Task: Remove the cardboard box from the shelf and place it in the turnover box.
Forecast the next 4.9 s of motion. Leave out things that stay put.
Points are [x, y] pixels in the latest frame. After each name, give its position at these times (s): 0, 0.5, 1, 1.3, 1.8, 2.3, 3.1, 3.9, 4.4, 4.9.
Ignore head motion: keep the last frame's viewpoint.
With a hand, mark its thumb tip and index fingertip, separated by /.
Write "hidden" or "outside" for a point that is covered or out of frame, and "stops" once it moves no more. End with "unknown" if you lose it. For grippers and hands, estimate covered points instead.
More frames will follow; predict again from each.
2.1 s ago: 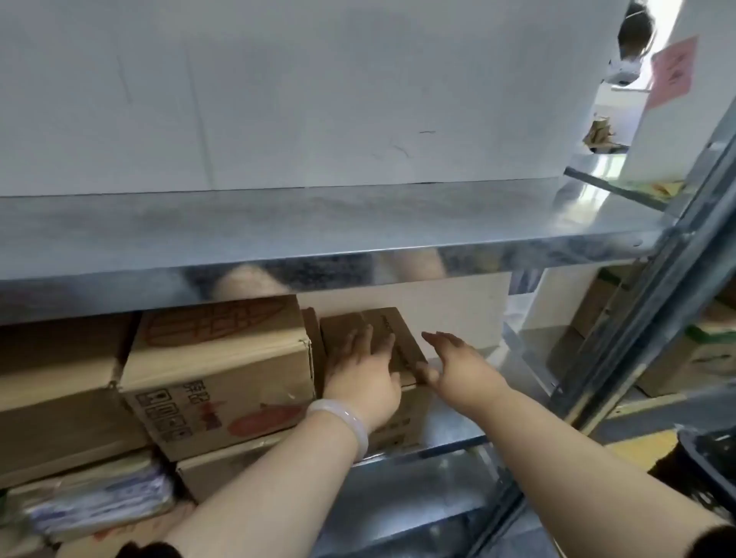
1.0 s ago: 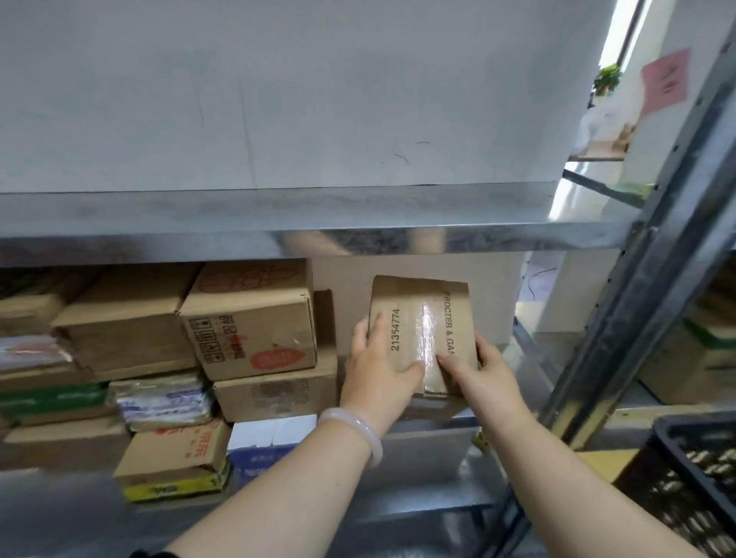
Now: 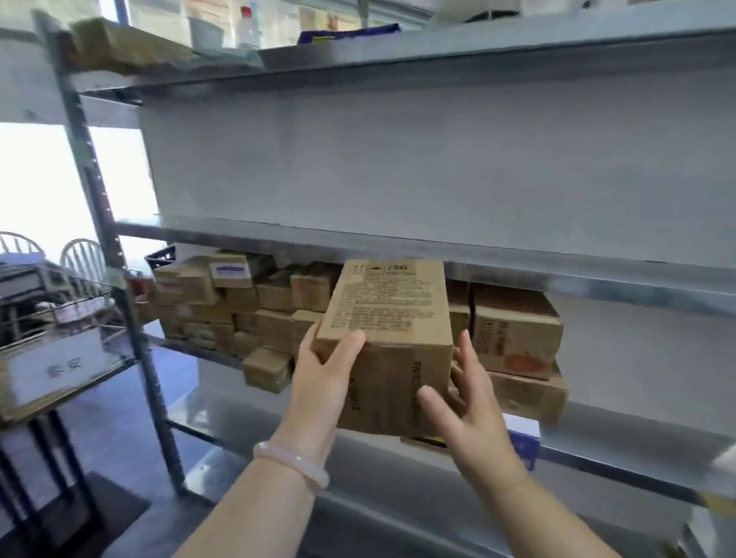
small brown P&G cardboard box: [389, 345] [214, 350] [116, 351] [1, 344] outside outside outside outside outside outside
left hand: [365, 332]/[344, 311] [178, 329]/[184, 334] [108, 378]/[57, 358] outside outside outside outside outside outside [39, 286]/[37, 265]
right hand: [420, 387]/[464, 325] [258, 385]/[271, 313] [148, 341]/[155, 333] [45, 340]/[47, 329] outside [6, 261]/[10, 243] outside outside outside [36, 294]/[56, 267]

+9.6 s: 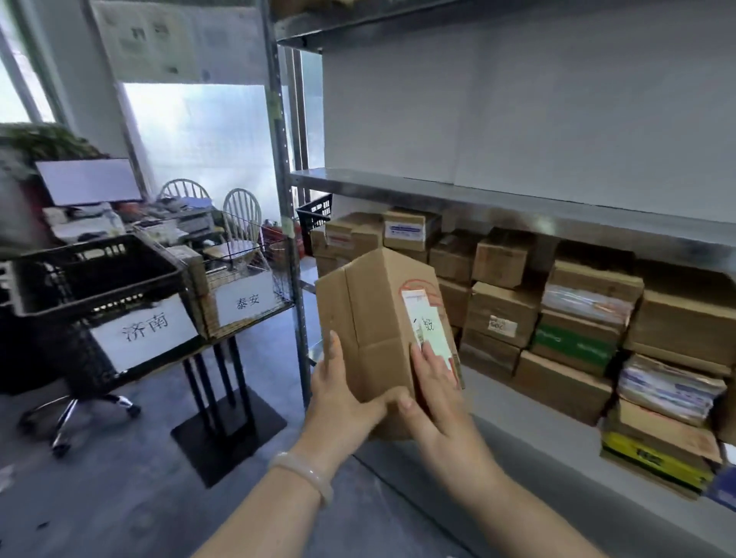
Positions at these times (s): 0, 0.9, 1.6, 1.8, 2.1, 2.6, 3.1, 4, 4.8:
brown cardboard box with red print and green note: [385, 339] [278, 260] [210, 204] [198, 197] [199, 216] [205, 253] [203, 270] [207, 279] [207, 279]
left hand: [402, 384]/[329, 328] [258, 276]/[238, 251] [214, 220]/[189, 196] [200, 213]/[177, 189] [197, 224]/[179, 209] [208, 250]/[191, 249] [200, 273]/[188, 271] [209, 247]/[202, 231] [319, 247]/[325, 215]
right hand: [398, 389]/[415, 340] [301, 271]/[317, 240] [228, 220]/[236, 193] [215, 212]/[225, 189] [210, 223]/[219, 205] [212, 251]/[219, 241] [210, 277]/[207, 264] [209, 250]/[209, 231] [314, 251]/[339, 220]

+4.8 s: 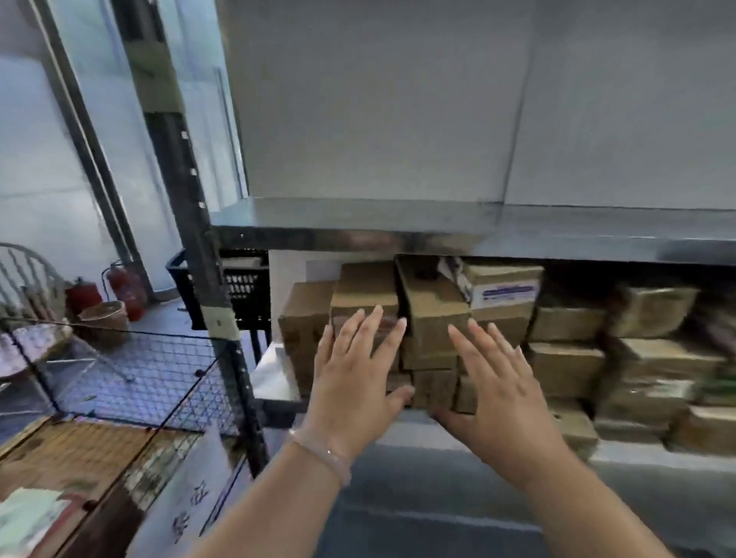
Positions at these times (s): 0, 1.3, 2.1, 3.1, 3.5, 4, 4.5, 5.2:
left hand: [413, 382]/[401, 312] outside outside outside outside outside outside outside
right hand: [424, 401]/[454, 319] outside outside outside outside outside outside/[720, 422] outside/[335, 494]

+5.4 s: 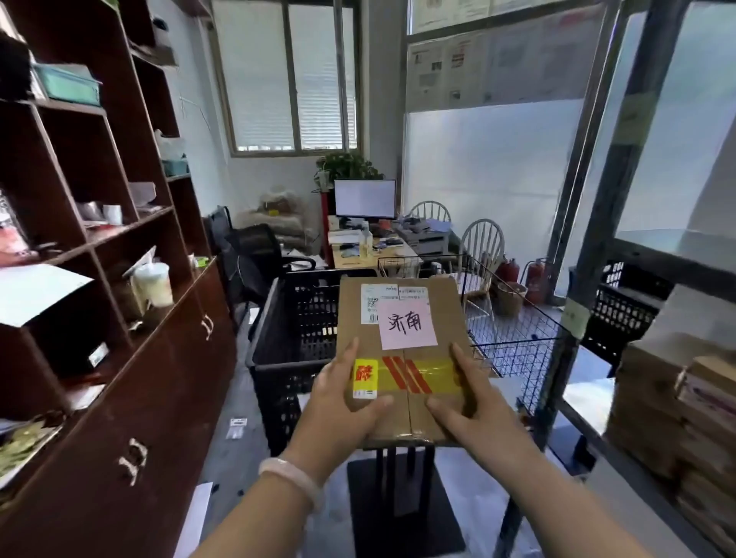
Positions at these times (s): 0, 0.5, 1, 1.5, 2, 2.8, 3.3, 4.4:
brown cardboard box with yellow fragile tape: [403, 359] [331, 293] [327, 307] [341, 332] [340, 316] [350, 333] stops
left hand: [393, 392]/[358, 333] [329, 312]/[302, 279] [325, 322]/[303, 307] [337, 345]/[323, 329] [354, 328]/[345, 311] [522, 382]/[546, 327] unknown
right hand: [427, 399]/[453, 338] [347, 322]/[368, 286] [335, 323]/[352, 303] [346, 345]/[359, 334] [345, 322]/[353, 296] [527, 403]/[593, 364] unknown

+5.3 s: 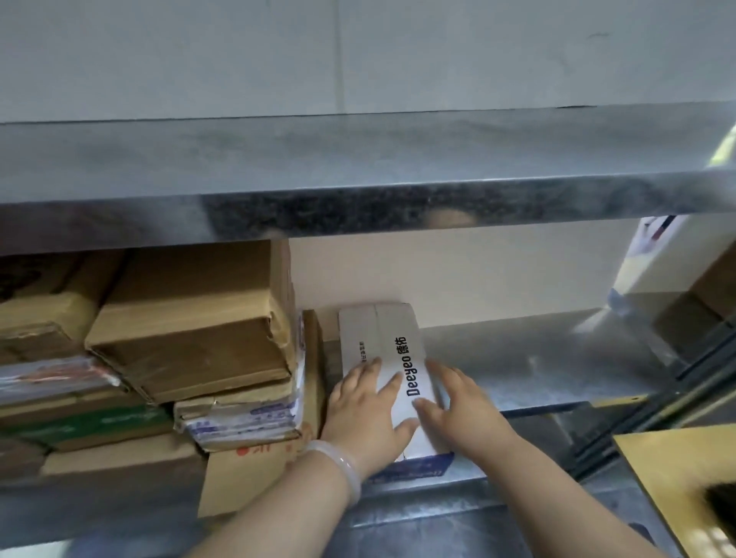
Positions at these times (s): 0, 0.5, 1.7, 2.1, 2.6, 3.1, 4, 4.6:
white and blue Deeyeo box: [391, 385] [408, 390] hidden hidden hidden hidden outside outside
right hand: [416, 398]/[422, 357] [434, 410]/[433, 359] unknown

